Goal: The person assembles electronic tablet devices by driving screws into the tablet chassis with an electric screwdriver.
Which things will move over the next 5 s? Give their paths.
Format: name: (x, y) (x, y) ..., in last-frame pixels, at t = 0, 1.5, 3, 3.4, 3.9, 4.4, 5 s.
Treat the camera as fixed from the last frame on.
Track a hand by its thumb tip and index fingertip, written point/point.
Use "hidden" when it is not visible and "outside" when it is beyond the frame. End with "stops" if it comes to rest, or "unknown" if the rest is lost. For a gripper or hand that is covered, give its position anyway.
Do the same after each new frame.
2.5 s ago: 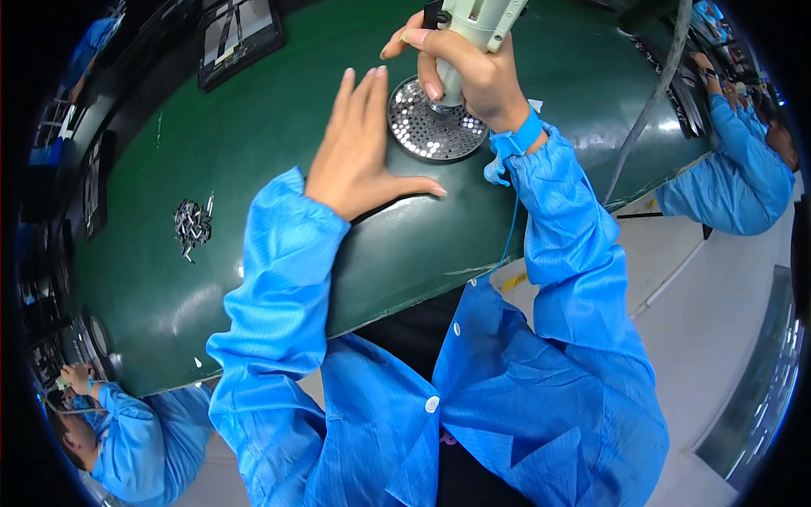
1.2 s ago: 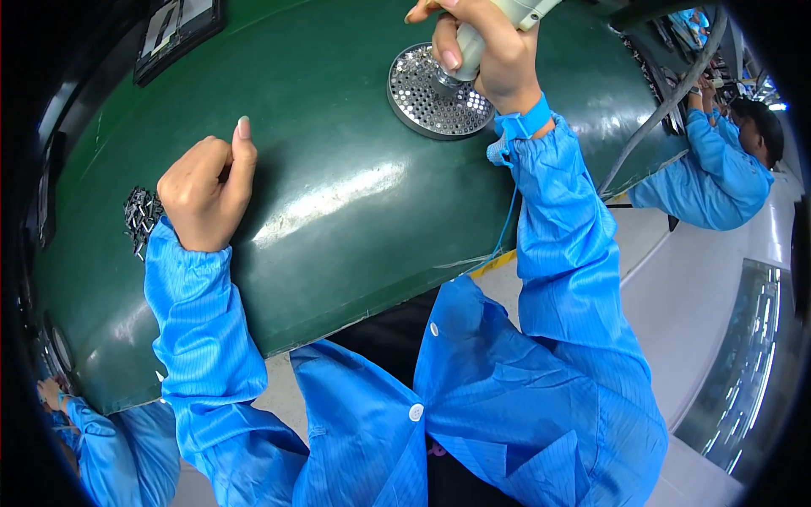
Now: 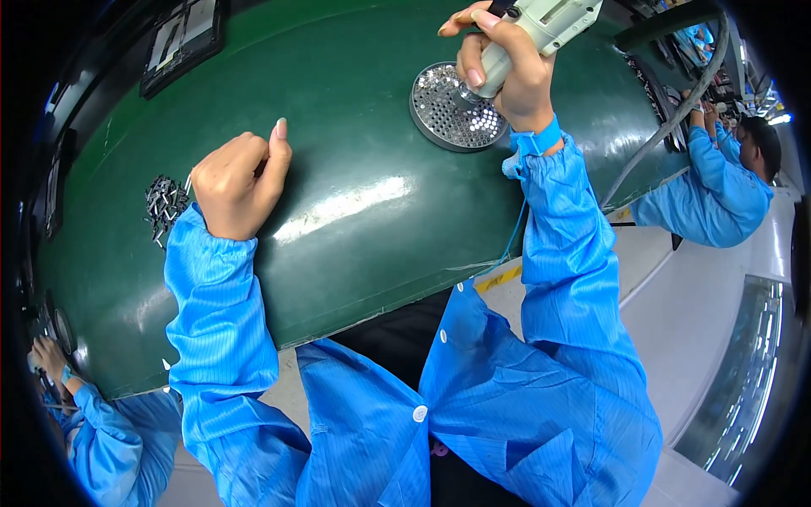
white electric screwdriver: (532, 35) (507, 86) (510, 72) (512, 69) (514, 68) (513, 53) (549, 41)
left hand: (281, 127)/(257, 167) (437, 124)/(438, 110) (433, 143)/(435, 112) (433, 141)/(430, 104) (433, 145)/(431, 115) (432, 135)/(430, 96) outside
right hand: (485, 11)/(457, 29) outside/(489, 4) (504, 2)/(481, 14) (503, 4)/(481, 14) (504, 5)/(480, 16) (496, 7)/(476, 11) (493, 33)/(486, 30)

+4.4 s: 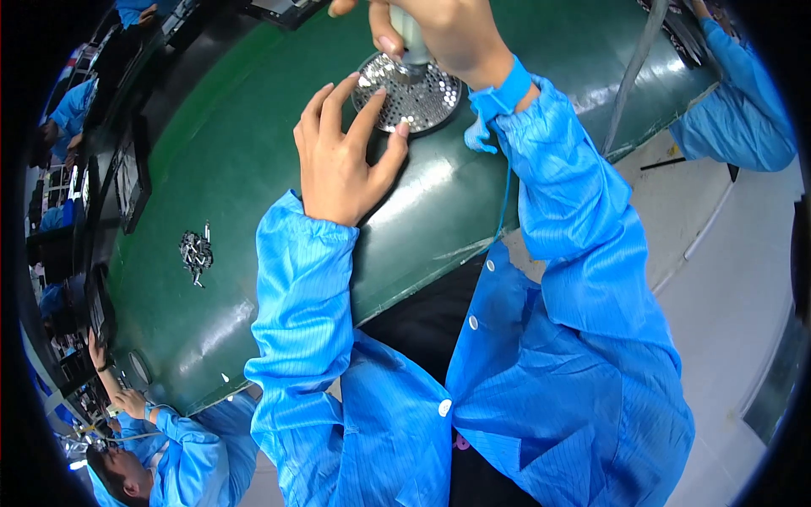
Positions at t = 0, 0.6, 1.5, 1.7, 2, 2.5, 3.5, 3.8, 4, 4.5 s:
white electric screwdriver: (412, 25) outside outside (377, 1) outside (297, 23) (312, 53) (299, 68) (261, 133) (214, 209)
open black tablet chassis: (286, 9) outside (344, 233) (382, 246) stops
left hand: (401, 130)/(384, 93) outside/(279, 18) (314, 272)/(284, 264) (226, 281)/(217, 280) (224, 258)/(217, 259) (199, 215)/(200, 209) (260, 192)/(260, 176) (266, 199)/(271, 187) (275, 200)/(282, 194) (270, 203)/(276, 195)
right hand: outside/(352, 6) (389, 14)/(383, 14) (335, 28)/(319, 31) (322, 32)/(307, 42) (307, 48)/(290, 52) (251, 79)/(241, 84) (262, 81)/(250, 88) (247, 101)/(235, 98) (206, 132)/(199, 134) (169, 198)/(180, 208)

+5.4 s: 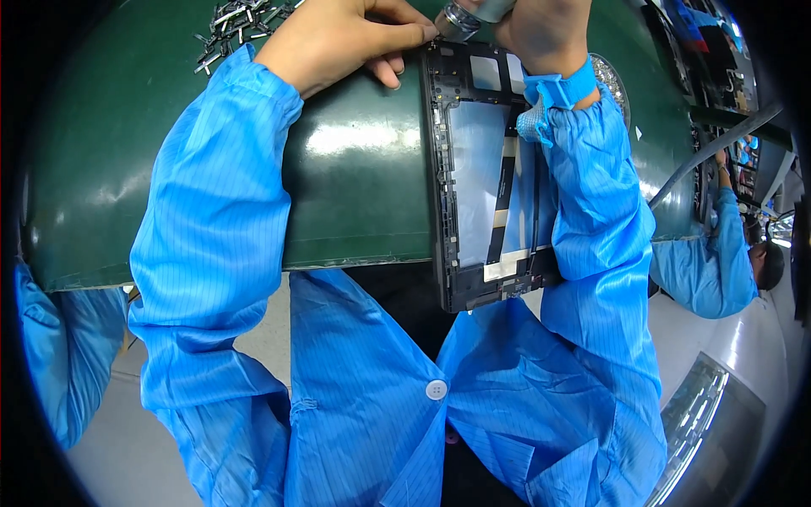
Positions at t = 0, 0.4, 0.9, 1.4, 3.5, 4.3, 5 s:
white electric screwdriver: (475, 10) (556, 6) (561, 11) (560, 9) (465, 31) (535, 19) (543, 22)
left hand: (426, 34)/(424, 37) (439, 32)/(422, 21) (453, 70)/(441, 49) (449, 69)/(447, 49) (430, 36)/(417, 32) (449, 66)/(437, 39) (445, 64)/(440, 44)

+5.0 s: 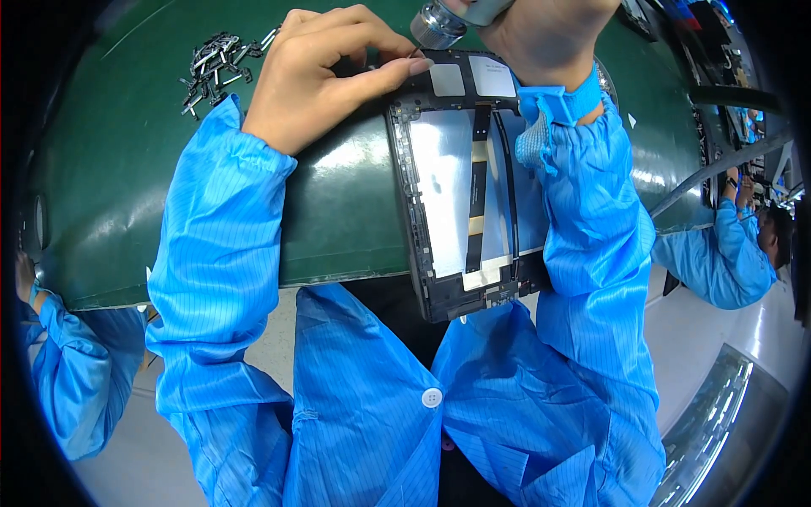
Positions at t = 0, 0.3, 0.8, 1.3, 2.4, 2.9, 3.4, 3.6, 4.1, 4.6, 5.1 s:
white electric screwdriver: (463, 13) (470, 7) (418, 12) (423, 22) (391, 18) outside outside (682, 14) (698, 79) (679, 65) (663, 59)
open black tablet chassis: (469, 184) (469, 184) (469, 184) (469, 184) (469, 184) (469, 184) (468, 143) (444, 28) outside stops
left hand: (405, 75)/(397, 57) (369, 43)/(386, 27) (370, 46)/(363, 35) (390, 50)/(384, 48) (361, 54)/(348, 52) (348, 49)/(343, 41) (444, 272)/(436, 225) (418, 120)/(409, 77) outside outside unknown

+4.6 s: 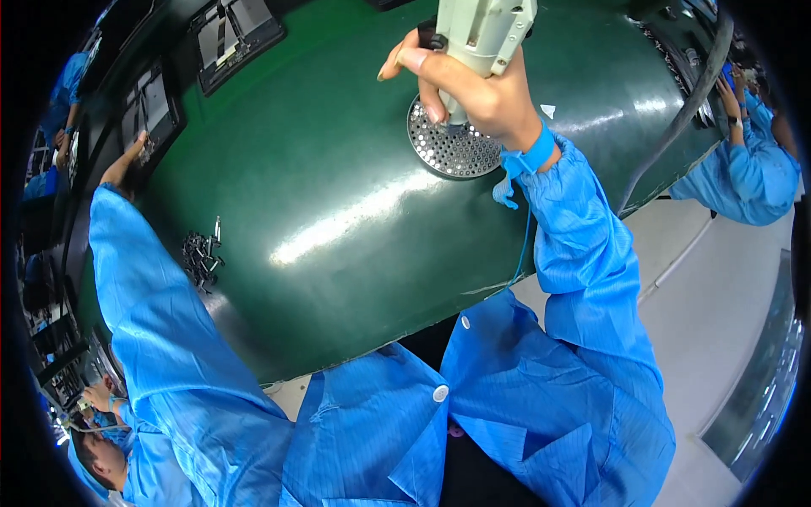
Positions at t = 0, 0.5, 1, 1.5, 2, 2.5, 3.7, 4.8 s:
white electric screwdriver: (479, 35) (452, 51) (457, 52) (462, 32) (420, 11) (349, 43) (309, 170) (256, 273)
open black tablet chassis: (150, 120) (94, 150) (228, 236) (331, 298) (398, 310) stops
left hand: (116, 163)/(129, 172) (72, 185)/(62, 189) (191, 295)/(172, 269) (322, 353)/(277, 329) (230, 315)/(220, 318) (194, 296)/(189, 298) (263, 217)/(264, 199) (280, 248)/(285, 229)
right hand: (383, 62)/(381, 74) (375, 62)/(366, 78) (386, 67)/(380, 74) (387, 53)/(367, 52) (337, 30)/(284, 40) (259, 114)/(223, 118) (205, 190)/(205, 187) (173, 253)/(184, 248)

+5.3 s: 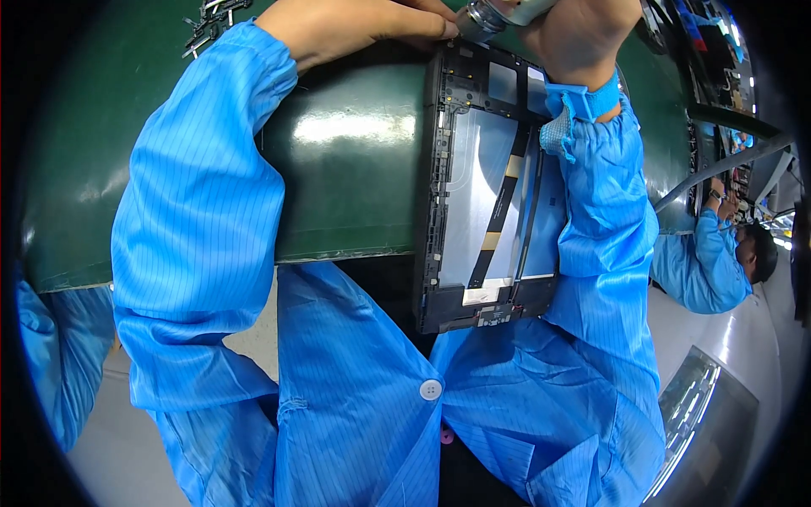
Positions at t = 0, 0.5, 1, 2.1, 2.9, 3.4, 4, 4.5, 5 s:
white electric screwdriver: (507, 10) (497, 12) (497, 8) (712, 65) (687, 57) (693, 82) (678, 63) (632, 55) (608, 53)
open black tablet chassis: (492, 190) (492, 190) (492, 190) (453, 65) outside outside stops
open black tablet chassis: hidden hidden hidden hidden hidden hidden hidden (435, 75) (422, 117)
left hand: (450, 31)/(454, 28) (446, 30)/(449, 33) (417, 29)/(414, 29) (399, 196)/(421, 119) outside unknown
right hand: outside outside outside (684, 34)/(668, 8) (652, 35)/(642, 14) (662, 54)/(658, 39) (651, 43)/(641, 35) (624, 19)/(610, 17) (610, 14)/(593, 12)

